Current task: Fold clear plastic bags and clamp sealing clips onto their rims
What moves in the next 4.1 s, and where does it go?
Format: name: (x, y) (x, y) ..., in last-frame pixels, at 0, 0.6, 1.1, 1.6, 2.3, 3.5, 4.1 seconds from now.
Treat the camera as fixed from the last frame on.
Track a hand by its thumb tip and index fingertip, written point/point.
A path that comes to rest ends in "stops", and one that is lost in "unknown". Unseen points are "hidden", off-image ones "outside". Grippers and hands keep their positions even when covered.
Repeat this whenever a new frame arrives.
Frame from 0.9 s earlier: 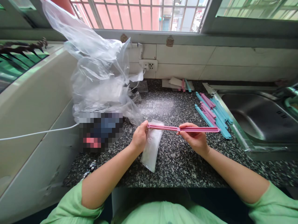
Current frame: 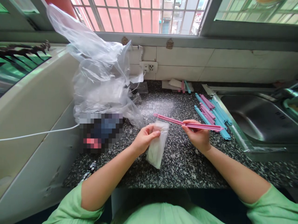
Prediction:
pink sealing clip: (187, 124) (185, 132) (181, 134) (177, 134) (177, 134) (170, 133) (160, 132)
right hand: (183, 126)/(182, 124) (180, 133)/(180, 131) (177, 135)/(176, 132) (175, 135)/(174, 133) (174, 136)/(174, 133) (175, 136)/(175, 135) (173, 139)/(171, 136)

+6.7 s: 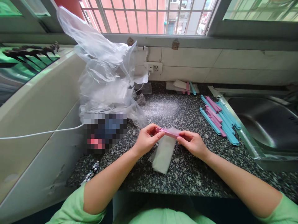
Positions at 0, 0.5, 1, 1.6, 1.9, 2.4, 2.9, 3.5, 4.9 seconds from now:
pink sealing clip: (169, 133) (170, 135) (173, 131) (170, 136) (167, 132) (170, 135) (185, 96) (187, 84) (190, 87)
folded whitish plastic bag: (164, 152) (165, 153) (167, 149) (165, 156) (163, 149) (168, 155) (176, 103) (179, 84) (178, 84)
left hand: (164, 132)/(161, 133) (164, 133)/(162, 134) (169, 138)/(166, 137) (171, 138)/(168, 136) (166, 131)/(164, 133) (170, 133)/(166, 134) (170, 107)/(171, 106) (170, 87)/(170, 81) (173, 133)/(169, 124)
right hand: (176, 138)/(175, 134) (177, 137)/(176, 138) (180, 136)/(179, 136) (178, 138)/(179, 139) (172, 143)/(175, 145) (177, 136)/(175, 134) (186, 105)/(186, 106) (186, 89)/(188, 91) (175, 115)/(175, 118)

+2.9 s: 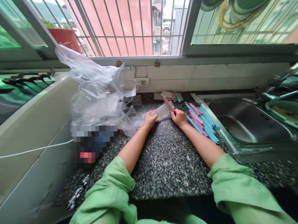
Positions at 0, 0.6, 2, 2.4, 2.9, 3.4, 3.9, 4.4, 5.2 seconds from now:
pink sealing clip: (169, 105) (171, 94) (169, 97) stops
folded whitish plastic bag: (161, 111) (164, 95) (160, 95) stops
small clear plastic bag: hidden hidden (152, 124) (156, 127) (157, 128) (158, 129) (157, 128) (158, 133) (157, 129)
left hand: (158, 115)/(158, 115) (157, 98)/(156, 93) (161, 138)/(158, 131) (154, 135)/(151, 130) (155, 136)/(154, 134) (154, 136)/(156, 138) (152, 135)/(153, 137) (150, 131)/(147, 135) (151, 133)/(148, 136)
right hand: (172, 112)/(172, 113) (171, 98)/(173, 100) (162, 122)/(162, 124) (169, 125)/(169, 126) (166, 126)/(167, 128) (169, 128)/(171, 131) (168, 129)/(170, 131) (167, 131)/(170, 136) (166, 133)/(168, 137)

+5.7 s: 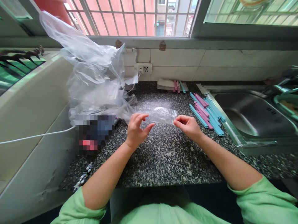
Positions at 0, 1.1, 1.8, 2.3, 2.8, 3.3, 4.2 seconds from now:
small clear plastic bag: (161, 116) (165, 127) (162, 130) (158, 141) (158, 135) (159, 137) (161, 135)
left hand: (154, 124)/(150, 118) (156, 127)/(156, 129) (157, 126)/(155, 131) (161, 129)/(158, 132) (156, 124)/(154, 128) (158, 126)/(157, 130) (158, 129)/(155, 130)
right hand: (172, 122)/(174, 125) (174, 123)/(176, 127) (173, 125)/(174, 130) (168, 133)/(170, 136) (169, 128)/(171, 132) (168, 130)/(170, 133) (170, 128)/(171, 131)

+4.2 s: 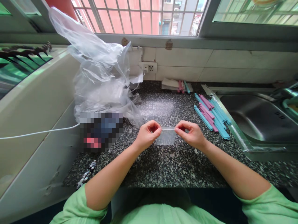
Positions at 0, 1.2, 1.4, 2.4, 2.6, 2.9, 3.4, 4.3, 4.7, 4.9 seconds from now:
small clear plastic bag: (166, 136) (164, 142) (164, 142) (169, 130) (170, 131) (170, 131) (171, 133) (171, 134) stops
left hand: (163, 130)/(160, 131) (165, 132)/(163, 135) (165, 133)/(163, 135) (167, 134)/(163, 136) (166, 135)/(163, 137) (166, 134)/(162, 136) (166, 135)/(163, 138) (164, 137)/(163, 139) stops
right hand: (175, 129)/(176, 133) (173, 132)/(174, 135) (173, 132)/(174, 136) (180, 124)/(181, 127) (178, 125)/(180, 128) (179, 125)/(181, 128) (179, 126)/(180, 129) stops

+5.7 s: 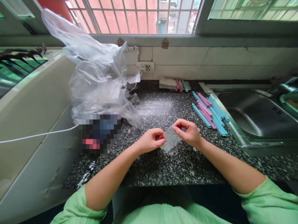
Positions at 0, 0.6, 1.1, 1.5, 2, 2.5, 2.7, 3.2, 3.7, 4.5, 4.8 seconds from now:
small clear plastic bag: (171, 139) (167, 133) (164, 133) (163, 132) (163, 132) (162, 132) (161, 132) (158, 131) (158, 135) stops
pink sealing clip: (204, 109) (204, 109) (204, 109) (205, 109) (205, 110) (204, 106) (192, 105) (169, 118) (161, 125) (163, 127) (163, 124)
left hand: (164, 141)/(163, 143) (165, 132)/(160, 138) (163, 129)/(162, 129) (162, 127)/(158, 130) (161, 127)/(159, 130) (161, 126)/(158, 129) (160, 125)/(157, 128) (158, 124)/(155, 127) (161, 128)/(158, 129) (161, 124)/(157, 129) (162, 128)/(159, 128)
right hand: (173, 127)/(174, 131) (172, 127)/(173, 128) (171, 128)/(173, 132) (189, 112)/(188, 113) (206, 114)/(210, 116) (207, 109)/(208, 111) (197, 111)/(198, 113) (178, 123)/(179, 125) (172, 130)/(173, 129) (170, 132)/(170, 126) (173, 129)/(172, 128)

